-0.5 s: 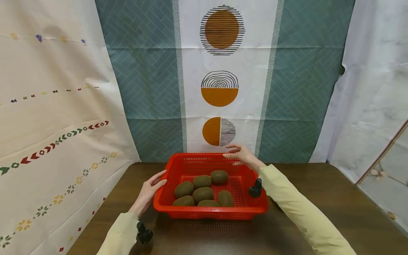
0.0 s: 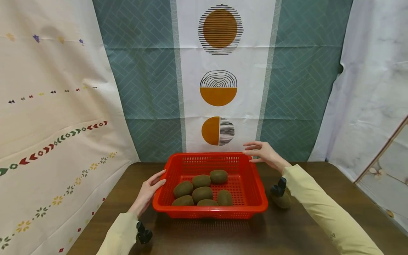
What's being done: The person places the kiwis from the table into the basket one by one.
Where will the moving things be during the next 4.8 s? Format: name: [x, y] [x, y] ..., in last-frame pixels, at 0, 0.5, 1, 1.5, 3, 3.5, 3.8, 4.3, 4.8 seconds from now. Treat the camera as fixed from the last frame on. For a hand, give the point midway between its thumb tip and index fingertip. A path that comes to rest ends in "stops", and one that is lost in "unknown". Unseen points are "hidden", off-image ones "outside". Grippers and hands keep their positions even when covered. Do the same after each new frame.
brown kiwi: [281, 200] [281, 200] [281, 200] [280, 196] [277, 189] [273, 167] [264, 159] [240, 162] [225, 171]
right hand: [243, 149] [267, 160] [282, 179] [285, 192] [277, 186] [274, 166] [264, 158] [239, 160] [223, 169]

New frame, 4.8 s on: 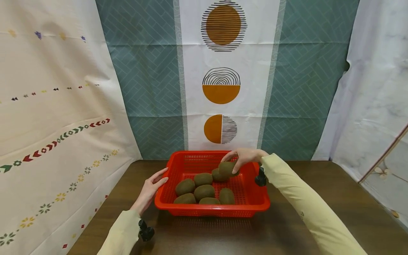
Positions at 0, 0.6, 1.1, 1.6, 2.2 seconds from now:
brown kiwi: [228, 169] [227, 176] [228, 179] [229, 184] [229, 183]
right hand: [225, 168] [225, 175] [226, 178] stops

